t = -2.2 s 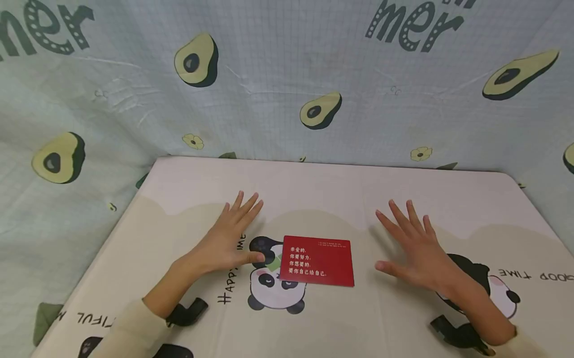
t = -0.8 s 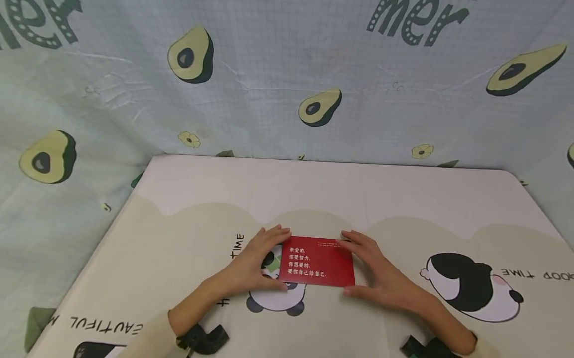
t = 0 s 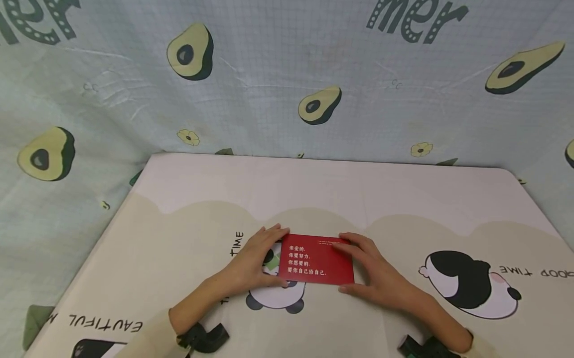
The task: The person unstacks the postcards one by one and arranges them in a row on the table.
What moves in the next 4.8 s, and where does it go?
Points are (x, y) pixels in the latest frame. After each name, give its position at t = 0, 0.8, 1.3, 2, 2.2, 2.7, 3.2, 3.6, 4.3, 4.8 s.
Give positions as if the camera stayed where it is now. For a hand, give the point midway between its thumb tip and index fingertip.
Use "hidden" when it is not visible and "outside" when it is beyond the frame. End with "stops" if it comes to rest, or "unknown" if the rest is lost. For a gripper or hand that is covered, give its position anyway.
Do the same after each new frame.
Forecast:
red postcard with four lines of white text: (316, 260) (315, 257) (311, 247) (290, 222) (283, 213) (264, 195) (244, 186) (232, 180) (221, 179) (222, 182)
left hand: (285, 256) (284, 252) (278, 242) (259, 219) (254, 211) (236, 193) (221, 185) (212, 180) (206, 177) (208, 180)
right hand: (332, 268) (331, 266) (330, 258) (310, 232) (304, 224) (285, 205) (263, 192) (251, 187) (237, 185) (237, 187)

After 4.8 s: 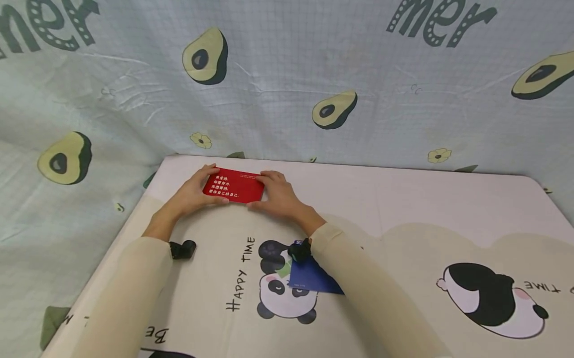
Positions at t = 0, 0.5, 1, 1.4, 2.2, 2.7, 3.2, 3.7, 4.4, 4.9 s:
left hand: (220, 184) (219, 184) (220, 186) (219, 186) (218, 186) (219, 184) (227, 179) (258, 204) (298, 262) (301, 265)

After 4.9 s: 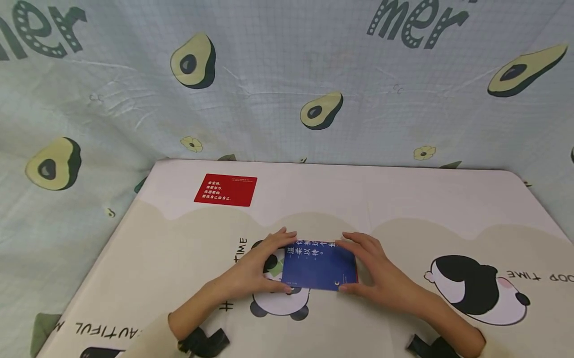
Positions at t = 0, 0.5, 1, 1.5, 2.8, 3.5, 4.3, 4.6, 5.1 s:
blue postcard with white text: (320, 265) (320, 264) (319, 264) (320, 265) (318, 255) (306, 223) (294, 198) (291, 195) (286, 196)
right hand: (333, 266) (335, 271) (335, 271) (336, 271) (336, 263) (325, 232) (310, 207) (306, 203) (299, 203)

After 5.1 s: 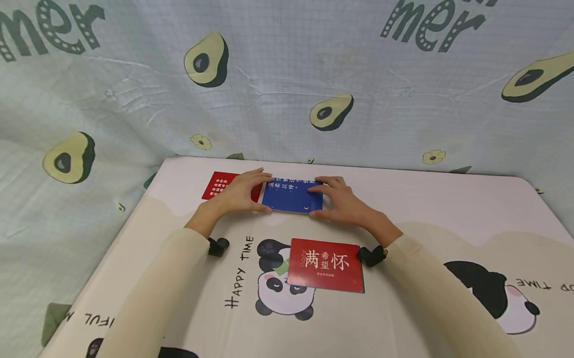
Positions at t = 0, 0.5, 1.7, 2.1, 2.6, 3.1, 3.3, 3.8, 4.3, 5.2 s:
left hand: (268, 194) (267, 196) (266, 197) (266, 197) (266, 197) (266, 196) (266, 196) (268, 194) (274, 213) (294, 267)
right hand: (306, 203) (304, 204) (307, 206) (305, 205) (305, 205) (306, 205) (306, 205) (320, 201) (334, 224) (345, 269)

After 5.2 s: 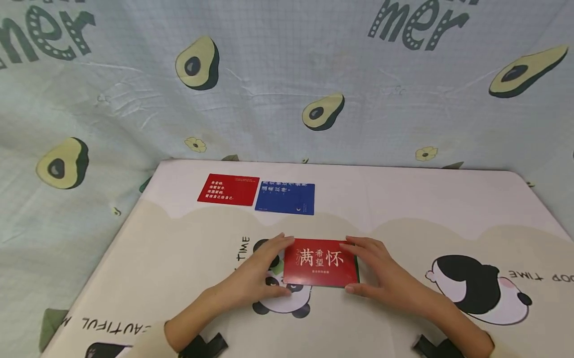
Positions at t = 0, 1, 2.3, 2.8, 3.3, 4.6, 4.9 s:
red postcard with large white characters: (320, 263) (321, 262) (321, 262) (323, 263) (324, 259) (331, 249) (336, 243)
right hand: (339, 266) (338, 269) (340, 268) (340, 268) (340, 263) (350, 256) (356, 251)

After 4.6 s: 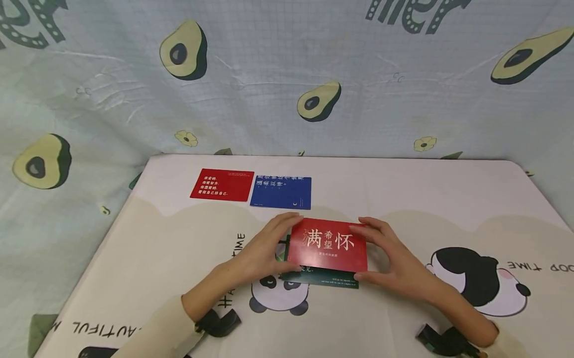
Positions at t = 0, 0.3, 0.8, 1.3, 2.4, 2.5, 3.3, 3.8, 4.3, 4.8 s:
red postcard with large white characters: (328, 245) (334, 238) (344, 222) (349, 204) (345, 195) stops
left hand: (298, 243) (306, 237) (315, 222) (320, 203) (319, 192) stops
right hand: (349, 252) (354, 247) (364, 230) (370, 210) (362, 200) stops

